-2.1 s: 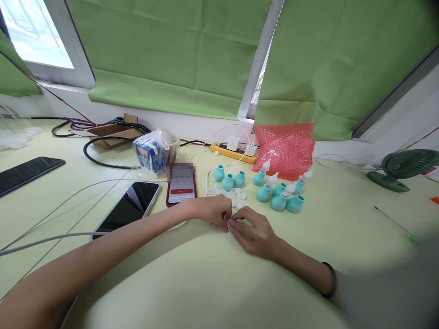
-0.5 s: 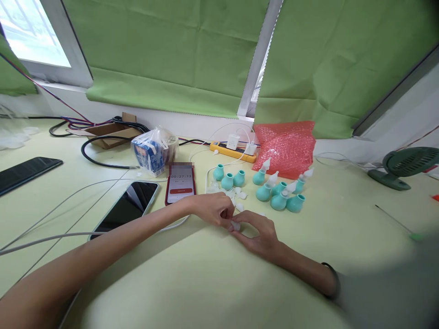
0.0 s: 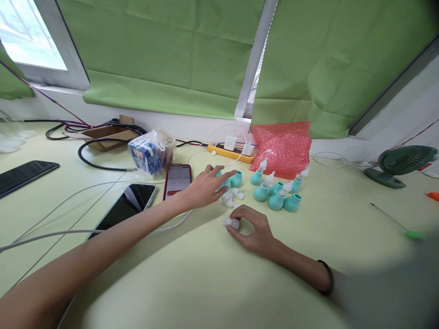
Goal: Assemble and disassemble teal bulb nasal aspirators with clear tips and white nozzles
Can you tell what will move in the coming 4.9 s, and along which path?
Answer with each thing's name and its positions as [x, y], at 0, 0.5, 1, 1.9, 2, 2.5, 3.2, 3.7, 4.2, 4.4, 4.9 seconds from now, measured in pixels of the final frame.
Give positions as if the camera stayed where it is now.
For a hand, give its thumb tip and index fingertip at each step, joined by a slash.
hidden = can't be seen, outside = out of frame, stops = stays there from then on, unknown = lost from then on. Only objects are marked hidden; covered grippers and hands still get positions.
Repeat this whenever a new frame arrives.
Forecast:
teal aspirator bulb: [226, 183] [227, 177] [219, 220] [217, 227] [217, 228] [221, 235] [212, 221] [210, 219] [212, 221] stops
clear plastic tip: [233, 222] [235, 221] [240, 210] [233, 227] [233, 228] [238, 233] [231, 224] [229, 218] [231, 221] stops
white nozzle: hidden hidden hidden hidden hidden hidden hidden [242, 213] [240, 219] stops
left hand: [229, 188]/[236, 173] [231, 185]/[235, 179] [225, 225]/[221, 212] [235, 236]/[230, 225] [235, 238]/[230, 226] [234, 242]/[233, 227] [229, 228]/[225, 221] [228, 222]/[224, 218] [231, 226]/[228, 221] [233, 229]/[229, 223] [233, 231]/[229, 223]
right hand: [232, 226]/[231, 222] [233, 225]/[234, 219] [239, 216]/[238, 205] [242, 233]/[236, 236] [242, 234]/[236, 237] [240, 236]/[239, 222] [237, 209]/[230, 199] [243, 219]/[241, 204] [244, 228]/[238, 217] [244, 230]/[236, 219] [244, 231]/[235, 217]

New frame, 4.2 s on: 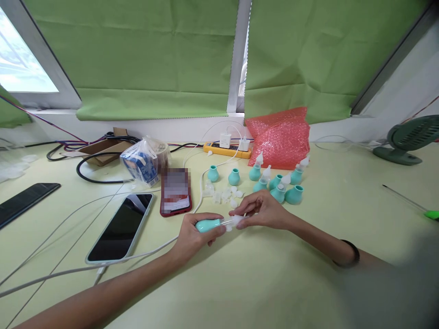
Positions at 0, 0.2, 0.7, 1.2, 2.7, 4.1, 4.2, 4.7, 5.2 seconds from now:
teal aspirator bulb: [208, 225] [209, 227] [208, 228] [205, 227] [208, 237] [243, 167] [243, 167] [233, 169] [231, 169]
clear plastic tip: [227, 223] [228, 225] [227, 225] [225, 219] [224, 224] [244, 155] [244, 155] [236, 158] [233, 159]
white nozzle: [236, 220] [235, 223] [236, 222] [232, 215] [233, 216] [243, 145] [243, 145] [240, 148] [235, 154]
left hand: [227, 228]/[225, 223] [229, 232]/[226, 225] [229, 233]/[225, 225] [223, 226]/[221, 218] [223, 226]/[219, 245] [225, 245]/[225, 236] [223, 244]/[223, 240] [228, 239]/[223, 243] [227, 240]/[212, 257]
right hand: [240, 229]/[235, 218] [240, 231]/[233, 220] [240, 233]/[231, 219] [233, 211]/[227, 213] [233, 215]/[231, 220] [244, 147]/[248, 150] [244, 146]/[248, 150] [241, 149]/[245, 150] [227, 206]/[220, 197]

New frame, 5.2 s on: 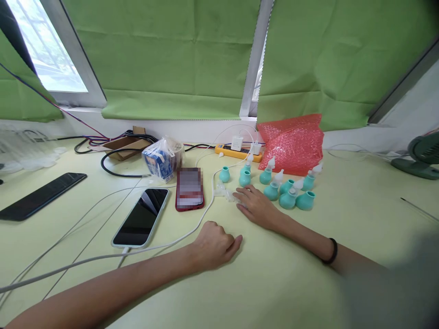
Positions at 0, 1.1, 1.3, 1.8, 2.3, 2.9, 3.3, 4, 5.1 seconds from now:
left hand: [239, 236]/[223, 251] [234, 228]/[237, 221] [237, 234]/[236, 226] [235, 231]/[235, 226] [235, 230]/[235, 227] [235, 230]/[235, 228] [236, 228]/[234, 229] [235, 227]/[238, 221] [239, 232]/[232, 226]
right hand: [238, 205]/[232, 196] [241, 206]/[249, 215] [238, 209]/[238, 203] [239, 211]/[237, 211] [243, 229]/[239, 228] [241, 230]/[237, 228] [242, 230]/[237, 229] [242, 229]/[236, 217] [242, 238]/[234, 218]

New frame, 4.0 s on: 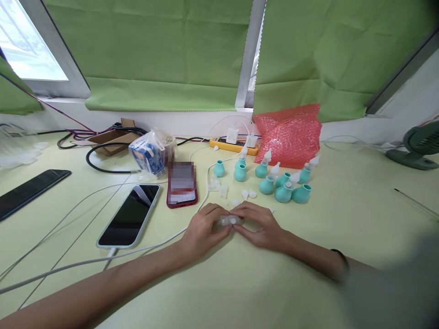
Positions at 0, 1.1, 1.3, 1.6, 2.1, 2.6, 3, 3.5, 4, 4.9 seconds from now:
teal aspirator bulb: [240, 174] [240, 174] [240, 174] [240, 174] [237, 177] [220, 220] [219, 227] [214, 221] [216, 223] [216, 227]
clear plastic tip: [228, 220] [224, 221] [224, 217] [222, 209] [217, 200] [228, 210] [232, 216] [231, 213] [233, 219] [229, 225]
left hand: [230, 225]/[233, 218] [233, 230]/[226, 224] [232, 222]/[223, 217] [227, 211]/[227, 200] [219, 206]/[221, 194] [229, 215]/[231, 204] [234, 228]/[230, 212] [229, 224]/[229, 216] [231, 229]/[231, 221] [225, 226]/[220, 230]
right hand: [236, 226]/[230, 214] [236, 235]/[228, 215] [235, 210]/[226, 194] [238, 202]/[233, 189] [241, 175]/[236, 170] [230, 226]/[228, 204] [233, 218]/[234, 210] [238, 218]/[235, 209] [241, 225]/[228, 221] [231, 227]/[226, 222]

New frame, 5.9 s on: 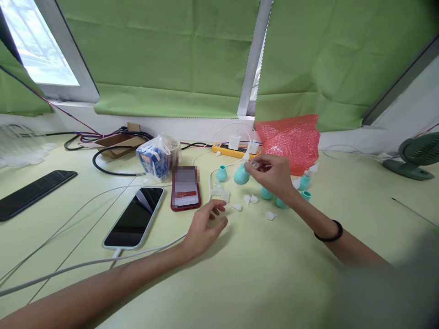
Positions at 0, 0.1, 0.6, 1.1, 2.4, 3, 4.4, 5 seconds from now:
teal aspirator bulb: [241, 175] [240, 178] [232, 181] stops
clear plastic tip: [249, 164] [244, 167] [234, 171] stops
white nozzle: [237, 207] [237, 207] [239, 207] [242, 207] [237, 162] stops
left hand: [225, 217]/[227, 206] [224, 216]/[228, 210] [222, 218]/[229, 217] [222, 219]/[229, 218] [222, 222]/[229, 219] [223, 224]/[230, 220] [225, 226]/[233, 223] [225, 226]/[233, 223]
right hand: [247, 166]/[249, 169] [242, 167]/[244, 168] [236, 202]/[234, 195] [244, 210]/[240, 209] [236, 164]/[233, 161] [236, 165]/[231, 166] [233, 164]/[231, 164] [233, 165]/[228, 166]

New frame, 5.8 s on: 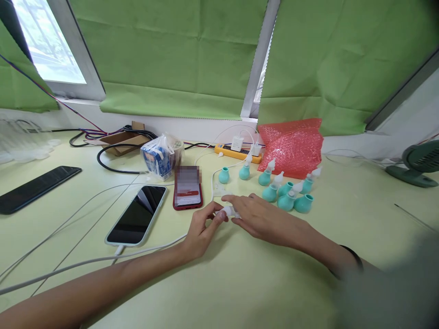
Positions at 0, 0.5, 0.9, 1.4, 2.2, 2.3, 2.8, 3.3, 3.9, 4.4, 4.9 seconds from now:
teal aspirator bulb: [243, 197] [251, 209] [253, 214] [257, 187] [249, 184] stops
clear plastic tip: [233, 213] [238, 212] [241, 218] [247, 175] [251, 175] stops
white nozzle: [226, 211] [231, 213] [234, 220] [243, 169] [254, 170] stops
clear plastic tip: [229, 197] [229, 197] [229, 197] [229, 197] [229, 197] [229, 197] [232, 198] [226, 207] [225, 211] stops
left hand: [224, 212]/[228, 217] [231, 218]/[233, 224] [232, 226]/[236, 230] [222, 212]/[227, 200] [224, 221]/[231, 218] [223, 221]/[231, 220] [228, 219]/[230, 213] [229, 215]/[226, 198] [227, 221]/[224, 206] stops
right hand: [234, 215]/[224, 204] [245, 214]/[238, 212] [247, 220]/[241, 219] [246, 181]/[237, 163] [238, 192]/[229, 188] [233, 202]/[225, 197] [233, 200]/[230, 196] [226, 198]/[227, 196] [237, 208]/[232, 208] [234, 215]/[225, 215] [231, 216]/[223, 218]

